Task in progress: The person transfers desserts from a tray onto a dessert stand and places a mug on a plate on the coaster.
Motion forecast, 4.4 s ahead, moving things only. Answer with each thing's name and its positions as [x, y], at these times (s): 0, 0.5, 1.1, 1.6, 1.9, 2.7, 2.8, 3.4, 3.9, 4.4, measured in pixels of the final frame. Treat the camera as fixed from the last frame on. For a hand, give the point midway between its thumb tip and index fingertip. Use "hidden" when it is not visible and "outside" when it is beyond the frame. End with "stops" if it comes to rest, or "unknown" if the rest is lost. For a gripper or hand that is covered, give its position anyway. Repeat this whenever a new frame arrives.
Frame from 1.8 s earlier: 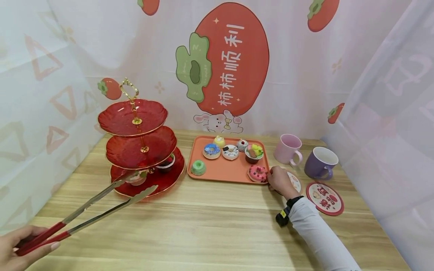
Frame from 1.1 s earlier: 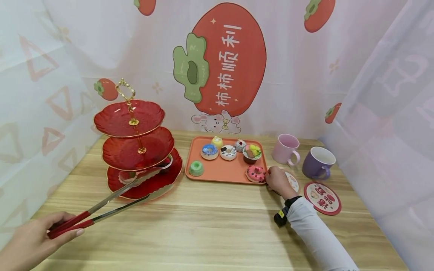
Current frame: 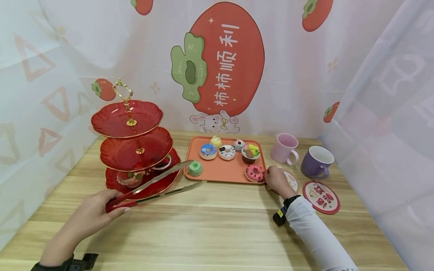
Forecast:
metal tongs with red handles: [151, 190] [167, 184] [182, 177] [195, 172] [199, 169] [213, 163] [215, 162] [220, 162] [223, 161] [224, 161]
left hand: [123, 207] [142, 197] [157, 190] [168, 185] [174, 183] [189, 175] [192, 174] [200, 173] [204, 171] [204, 172]

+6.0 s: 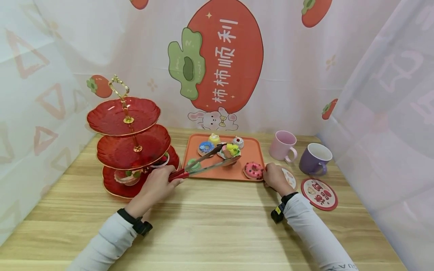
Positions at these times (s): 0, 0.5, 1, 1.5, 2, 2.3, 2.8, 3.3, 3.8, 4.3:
metal tongs with red handles: [200, 166] [189, 171] [176, 178] [161, 184] [146, 188] [133, 193] [109, 202] [103, 208] stops
fruit-topped cupcake: [231, 152] [222, 155] [211, 159] [199, 162] [187, 162] [175, 162] [156, 166] [153, 176] stops
left hand: [176, 180] [163, 185] [151, 194] [137, 202] [122, 208] [107, 214] [81, 227] [74, 232] stops

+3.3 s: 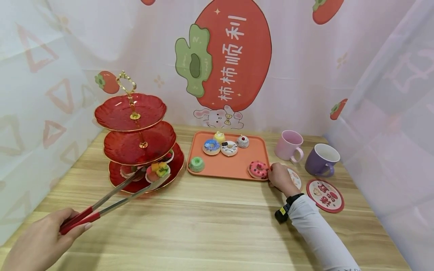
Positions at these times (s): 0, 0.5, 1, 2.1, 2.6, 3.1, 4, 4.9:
metal tongs with red handles: [108, 203] [108, 202] [108, 202] [129, 198] [147, 191] [165, 182] [179, 168] [187, 163]
left hand: [81, 226] [79, 224] [79, 225] [101, 221] [119, 213] [137, 203] [156, 186] [165, 181]

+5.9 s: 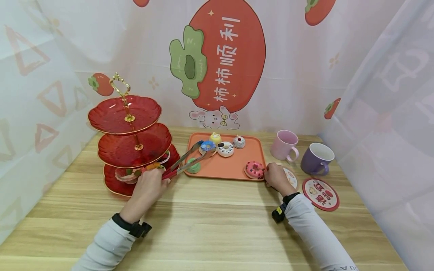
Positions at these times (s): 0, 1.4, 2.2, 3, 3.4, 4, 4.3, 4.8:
metal tongs with red handles: [184, 162] [182, 165] [173, 165] [151, 161] [137, 159] [126, 159] [125, 158] [124, 162]
blue frosted donut: [207, 147] [215, 147] [209, 144] [193, 133] [179, 129] [162, 127] [159, 129] [156, 134]
left hand: [162, 181] [155, 184] [142, 185] [121, 182] [108, 185] [93, 187] [92, 189] [89, 196]

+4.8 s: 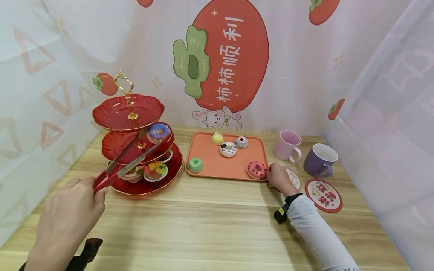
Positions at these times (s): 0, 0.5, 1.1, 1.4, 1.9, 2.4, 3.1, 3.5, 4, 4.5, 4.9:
metal tongs with red handles: [127, 161] [125, 165] [127, 164] [131, 161] [152, 161] [168, 160] [182, 164] [188, 167] [194, 166] [198, 165] [200, 165]
left hand: [93, 194] [96, 193] [96, 191] [100, 190] [122, 187] [139, 182] [156, 183] [163, 184] [172, 182] [175, 181] [178, 180]

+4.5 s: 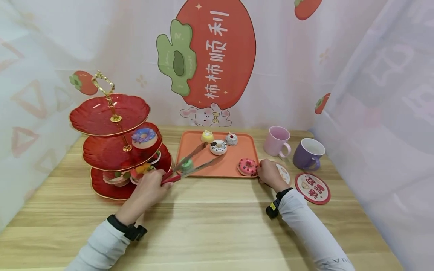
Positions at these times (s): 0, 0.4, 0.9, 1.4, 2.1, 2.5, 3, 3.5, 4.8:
metal tongs with red handles: [188, 166] [189, 165] [193, 163] [195, 162] [195, 162] [194, 163] [192, 167] [187, 170] [154, 173]
white donut with chocolate drizzle: [218, 148] [218, 148] [219, 147] [219, 147] [219, 148] [220, 149] [220, 151] [218, 154] [198, 148]
left hand: [165, 183] [167, 182] [171, 179] [172, 180] [171, 180] [171, 181] [167, 184] [160, 190] [122, 193]

